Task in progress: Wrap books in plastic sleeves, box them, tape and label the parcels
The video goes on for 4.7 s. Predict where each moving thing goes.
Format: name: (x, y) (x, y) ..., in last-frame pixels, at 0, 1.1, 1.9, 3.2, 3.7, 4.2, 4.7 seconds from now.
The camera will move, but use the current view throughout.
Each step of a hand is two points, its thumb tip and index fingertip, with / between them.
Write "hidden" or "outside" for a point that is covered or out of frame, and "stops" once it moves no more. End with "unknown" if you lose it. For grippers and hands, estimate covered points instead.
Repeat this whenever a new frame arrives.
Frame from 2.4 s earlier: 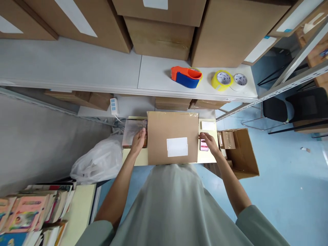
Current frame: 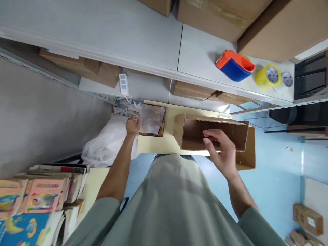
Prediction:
brown cardboard box with white label: (213, 133) (212, 131) (212, 131) (209, 126) (208, 126) (208, 130) (207, 127)
books in a plastic sleeve: (152, 120) (158, 121) (264, 126) (210, 134) (197, 130) (193, 130) (204, 127)
left hand: (139, 119)/(139, 117) (154, 122)/(147, 119) (220, 133)/(193, 106) (187, 116)/(191, 114) (186, 120)/(196, 109) (185, 124)/(196, 113) (191, 123)/(195, 111)
right hand: (205, 139)/(203, 134) (203, 144)/(199, 138) (314, 132)/(243, 98) (217, 133)/(213, 127) (205, 132)/(202, 126) (201, 130)/(197, 126) (239, 130)/(237, 124)

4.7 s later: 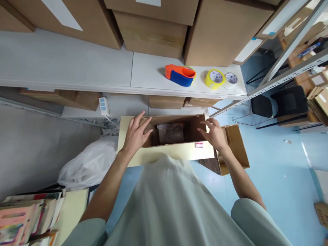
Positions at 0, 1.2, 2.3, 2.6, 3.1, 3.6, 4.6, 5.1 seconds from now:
brown cardboard box with white label: (175, 131) (174, 129) (168, 133) (168, 133) stops
orange and blue tape dispenser: (180, 75) (180, 75) (180, 75) (180, 75) (180, 75) (179, 75) (115, 129) (124, 145)
left hand: (151, 129)/(153, 118) (159, 138)/(140, 121) (148, 133)/(144, 127) (148, 132)/(143, 127) (150, 119)/(149, 113) (138, 99)/(140, 92) (91, 134)/(97, 129) (106, 141)/(120, 143)
right hand: (199, 128)/(198, 123) (190, 116)/(192, 113) (189, 129)/(193, 123) (190, 129)/(193, 123) (189, 105)/(192, 95) (178, 81)/(184, 73) (144, 138)/(138, 128) (135, 155)/(146, 137)

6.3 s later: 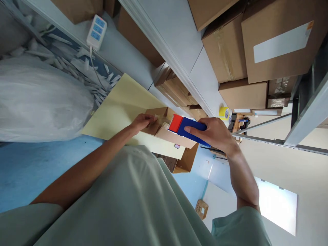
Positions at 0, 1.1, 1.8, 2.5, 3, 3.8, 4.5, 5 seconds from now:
brown cardboard box with white label: (168, 126) (169, 127) (176, 130) (180, 132) (174, 131) (166, 128) (171, 130) (176, 134)
orange and blue tape dispenser: (189, 130) (186, 129) (192, 136) (182, 134) (209, 145) (194, 141) hidden hidden
left hand: (159, 118)/(156, 120) (164, 128)/(169, 119) (161, 129)/(163, 121) (164, 120)/(155, 118) (157, 118)/(152, 116) (153, 116)/(148, 113) (160, 120)/(155, 123) (163, 124)/(156, 128)
right hand: (184, 126)/(198, 134) (181, 127)/(195, 133) (189, 134)/(199, 140) (182, 133)/(184, 134) (208, 145)/(213, 149) (195, 143)/(196, 143) unknown

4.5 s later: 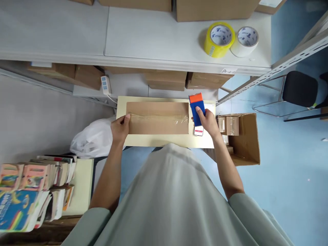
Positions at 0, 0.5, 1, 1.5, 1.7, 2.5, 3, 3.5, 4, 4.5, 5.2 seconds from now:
brown cardboard box with white label: (157, 118) (161, 119) (141, 114) (144, 117) (141, 116) stops
orange and blue tape dispenser: hidden hidden (179, 126) (173, 137) (177, 136) (196, 149) (193, 151) (190, 153) (189, 155) (191, 148) (192, 138)
left hand: (128, 115)/(131, 120) (136, 117)/(131, 124) (121, 126)/(120, 123) (127, 136)/(126, 134) (121, 140)/(118, 131) (184, 153)/(187, 152) (181, 157)/(184, 153) (176, 157)/(178, 154) (177, 158)/(177, 159) (167, 153)/(167, 153) (159, 138)/(160, 138)

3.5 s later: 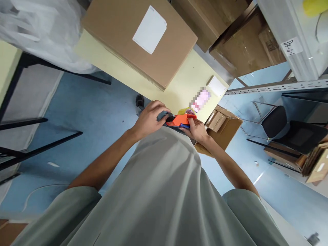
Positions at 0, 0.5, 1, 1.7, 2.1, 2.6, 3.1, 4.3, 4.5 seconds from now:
brown cardboard box with white label: (141, 36) (141, 36) (141, 36) (141, 36) (141, 36) (148, 33) (151, 44) (148, 42) (139, 46)
orange and blue tape dispenser: (180, 120) (178, 122) (180, 118) (186, 109) (186, 109) (187, 111) (176, 107) (184, 81) (157, 92)
left hand: (166, 115)/(170, 114) (166, 116)/(164, 118) (154, 106)/(153, 107) (150, 87)/(150, 87) (153, 83)/(151, 84) (163, 75)/(164, 84) (151, 77)/(146, 74) (130, 73)/(126, 63) (130, 51)/(122, 17)
right hand: (180, 128)/(184, 120) (177, 129)/(182, 120) (178, 125)/(187, 116) (181, 113)/(189, 111) (182, 112)/(188, 112) (181, 113)/(186, 114) (172, 111)/(176, 108) (187, 86)/(184, 80) (160, 97)/(153, 94)

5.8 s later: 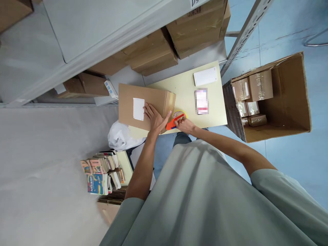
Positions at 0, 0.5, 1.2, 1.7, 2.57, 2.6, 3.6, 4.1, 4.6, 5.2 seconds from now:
brown cardboard box with white label: (146, 108) (145, 104) (143, 103) (143, 103) (144, 102) (144, 102) (145, 102) (145, 102) (145, 103) (111, 122)
orange and blue tape dispenser: (176, 121) (175, 129) (185, 107) (185, 110) (188, 101) (188, 102) (189, 115) (184, 115) (185, 106) (89, 15)
left hand: (170, 112)/(150, 103) (170, 109)/(151, 103) (170, 111)/(153, 104) (170, 111)/(152, 104) (170, 114)/(154, 105) (170, 115)/(154, 105) (170, 122)/(156, 109) (169, 124)/(156, 109) (167, 122)/(157, 109) (102, 82)/(93, 59)
right hand: (179, 124)/(176, 121) (176, 133)/(173, 131) (185, 111)/(185, 110) (185, 115)/(185, 114) (185, 108)/(188, 102) (186, 109)/(188, 103) (189, 120)/(189, 115) (186, 119)/(185, 115) (183, 114)/(187, 107) (93, 42)/(97, 17)

